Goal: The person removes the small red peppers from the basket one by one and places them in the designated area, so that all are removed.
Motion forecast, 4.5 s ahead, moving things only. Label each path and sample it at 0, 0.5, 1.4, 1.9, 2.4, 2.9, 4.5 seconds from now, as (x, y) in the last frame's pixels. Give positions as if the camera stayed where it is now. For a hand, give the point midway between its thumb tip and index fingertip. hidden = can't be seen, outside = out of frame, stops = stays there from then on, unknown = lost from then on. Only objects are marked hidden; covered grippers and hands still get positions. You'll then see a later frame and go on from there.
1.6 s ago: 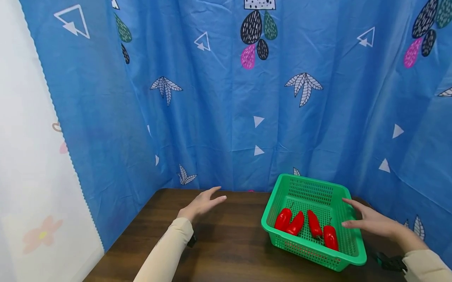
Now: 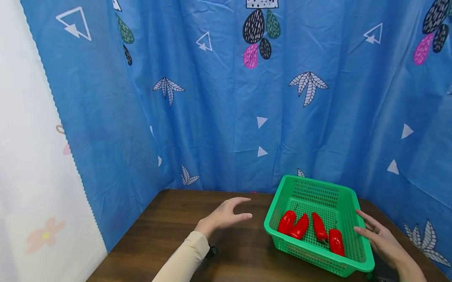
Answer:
left hand: (251, 209) (263, 214) (297, 213) (305, 227) (308, 231) (309, 235) unknown

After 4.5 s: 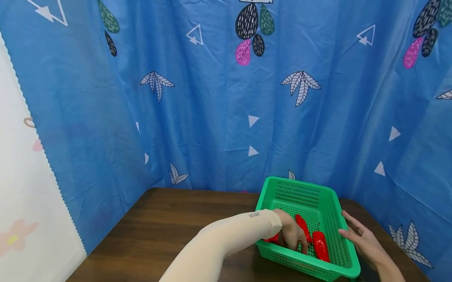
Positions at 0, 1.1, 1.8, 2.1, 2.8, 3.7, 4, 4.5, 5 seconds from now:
small red pepper: hidden hidden (299, 247) (298, 242) (285, 218) (247, 188) (233, 192) (224, 210) (222, 219)

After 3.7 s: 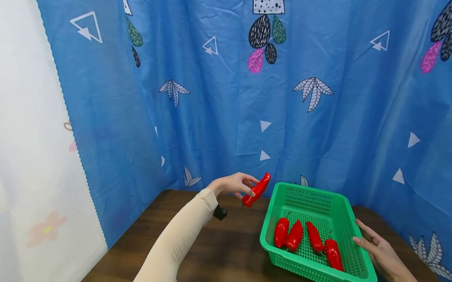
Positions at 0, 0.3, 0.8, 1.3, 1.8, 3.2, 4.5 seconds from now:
small red pepper: (258, 190) (244, 195) (235, 212) (233, 221) (237, 224) stops
left hand: (258, 193) (244, 198) (235, 214) (234, 223) (237, 226) (255, 205) (325, 207)

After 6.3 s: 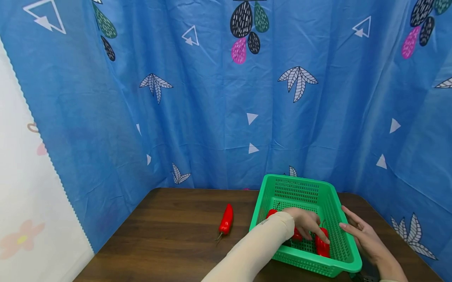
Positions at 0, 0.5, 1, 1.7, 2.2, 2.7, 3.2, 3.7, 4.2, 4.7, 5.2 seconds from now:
small red pepper: (323, 244) (323, 244) (323, 244) (324, 244) (325, 243) (325, 243) (321, 238) (318, 227) (312, 216) (293, 205) (279, 201)
left hand: (328, 236) (328, 244) (330, 245) (331, 246) (332, 240) (331, 238) (325, 230) (320, 218) (314, 206) (295, 195) (280, 193)

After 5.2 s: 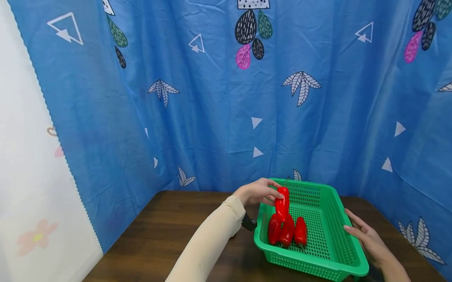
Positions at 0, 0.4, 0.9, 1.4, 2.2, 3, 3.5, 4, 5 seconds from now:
small red pepper: (282, 203) (269, 200) (255, 200) (242, 202) (228, 209) (218, 216) (216, 221) stops
left hand: (284, 195) (272, 192) (258, 192) (244, 195) (230, 201) (221, 208) (218, 215) (220, 217) (217, 214)

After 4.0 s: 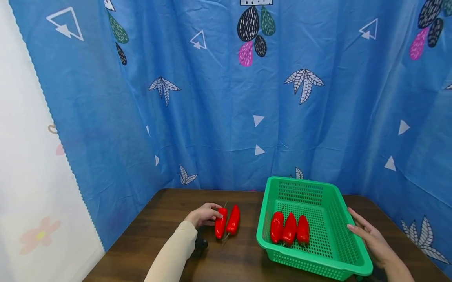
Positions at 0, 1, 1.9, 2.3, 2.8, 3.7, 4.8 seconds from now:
left hand: (221, 216) (219, 213) (256, 196) (274, 194) (296, 206) (312, 223) (312, 232)

